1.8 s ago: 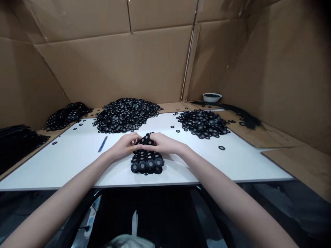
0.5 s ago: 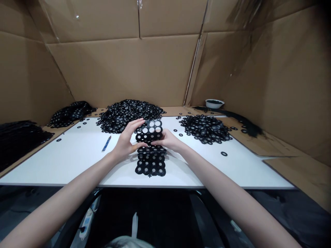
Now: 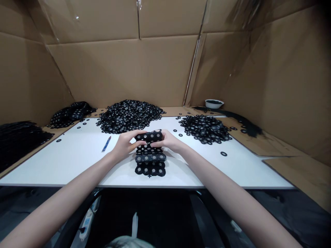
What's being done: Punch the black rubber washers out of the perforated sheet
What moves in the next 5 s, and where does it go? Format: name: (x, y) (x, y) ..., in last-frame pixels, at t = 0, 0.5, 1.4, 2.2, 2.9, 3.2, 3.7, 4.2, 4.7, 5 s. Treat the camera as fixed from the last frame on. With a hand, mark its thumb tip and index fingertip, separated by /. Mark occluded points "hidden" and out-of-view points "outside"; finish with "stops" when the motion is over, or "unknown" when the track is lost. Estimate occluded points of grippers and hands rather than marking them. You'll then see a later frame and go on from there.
left hand: (146, 143)/(147, 133) (146, 141)/(145, 139) (144, 140)/(144, 141) (146, 139)/(147, 141) (124, 126)/(124, 128) (135, 131)/(135, 134) (117, 117)/(121, 113) (148, 139)/(151, 130) (151, 144)/(153, 138) (149, 140)/(150, 143)
right hand: (151, 147)/(150, 143) (149, 146)/(149, 145) (148, 146)/(152, 146) (147, 146)/(144, 145) (147, 146)/(147, 142) (146, 146)/(147, 139) (147, 146)/(147, 139) (147, 148)/(143, 137) (146, 148)/(142, 144) (145, 148)/(143, 147)

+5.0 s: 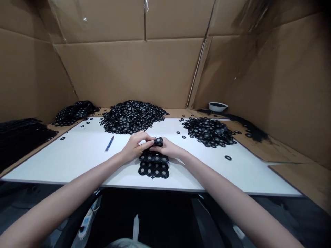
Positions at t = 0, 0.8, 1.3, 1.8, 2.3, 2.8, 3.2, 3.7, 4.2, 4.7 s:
left hand: (153, 141)/(153, 144) (156, 142)/(154, 145) (156, 140)/(152, 147) (154, 137)/(149, 147) (153, 137)/(155, 140) (130, 123)/(132, 125) (126, 121)/(126, 123) (116, 119)/(116, 118) (125, 118)/(127, 112) (151, 140)/(153, 133)
right hand: (149, 149)/(147, 148) (150, 150)/(148, 150) (149, 150)/(153, 152) (149, 150)/(150, 153) (149, 150)/(153, 152) (148, 149)/(147, 151) (150, 143)/(151, 141) (151, 144)/(150, 136) (152, 142)/(150, 134) (153, 140)/(152, 142)

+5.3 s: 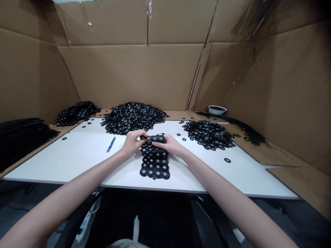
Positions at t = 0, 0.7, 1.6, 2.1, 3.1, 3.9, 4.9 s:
left hand: (149, 139)/(150, 140) (150, 139)/(152, 138) (130, 122)/(129, 122) (118, 116)/(121, 116) (155, 141)/(157, 140) (157, 142)/(156, 140) (136, 123)/(137, 126)
right hand: (152, 144)/(154, 146) (152, 146)/(158, 148) (151, 147)/(157, 148) (151, 147)/(156, 146) (151, 148)/(151, 148) (150, 150)/(151, 150) (150, 152)/(152, 154)

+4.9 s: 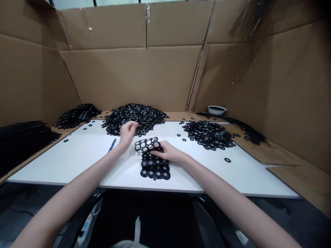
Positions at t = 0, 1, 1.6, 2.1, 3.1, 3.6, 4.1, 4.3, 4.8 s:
left hand: (136, 125)/(137, 128) (127, 117)/(129, 115) (153, 141)/(153, 134) (152, 138)/(149, 138) (152, 138)/(152, 137) (146, 133)/(145, 136) (124, 121)/(124, 124) (133, 126)/(132, 126) (119, 117)/(120, 114)
right hand: (150, 153)/(152, 155) (154, 141)/(153, 143) (156, 137)/(153, 140) (155, 140)/(155, 141) (153, 144)/(152, 143) (150, 145)/(161, 146) (152, 146)/(154, 147) (152, 144)/(154, 143) (152, 144)/(154, 144)

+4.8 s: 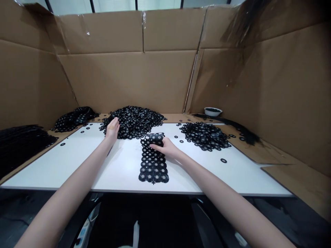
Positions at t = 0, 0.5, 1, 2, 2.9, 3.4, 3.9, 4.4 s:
left hand: (117, 119)/(118, 116) (135, 124)/(138, 119) (150, 141)/(151, 137) (151, 141)/(152, 141) (152, 142)/(150, 142) (152, 142)/(150, 143) stops
right hand: (150, 146)/(152, 145) (150, 145)/(151, 145) (151, 145)/(150, 144) (150, 146)/(150, 146) (151, 147)/(151, 147) (150, 148)/(153, 150) (150, 149)/(155, 151) (150, 149)/(157, 151)

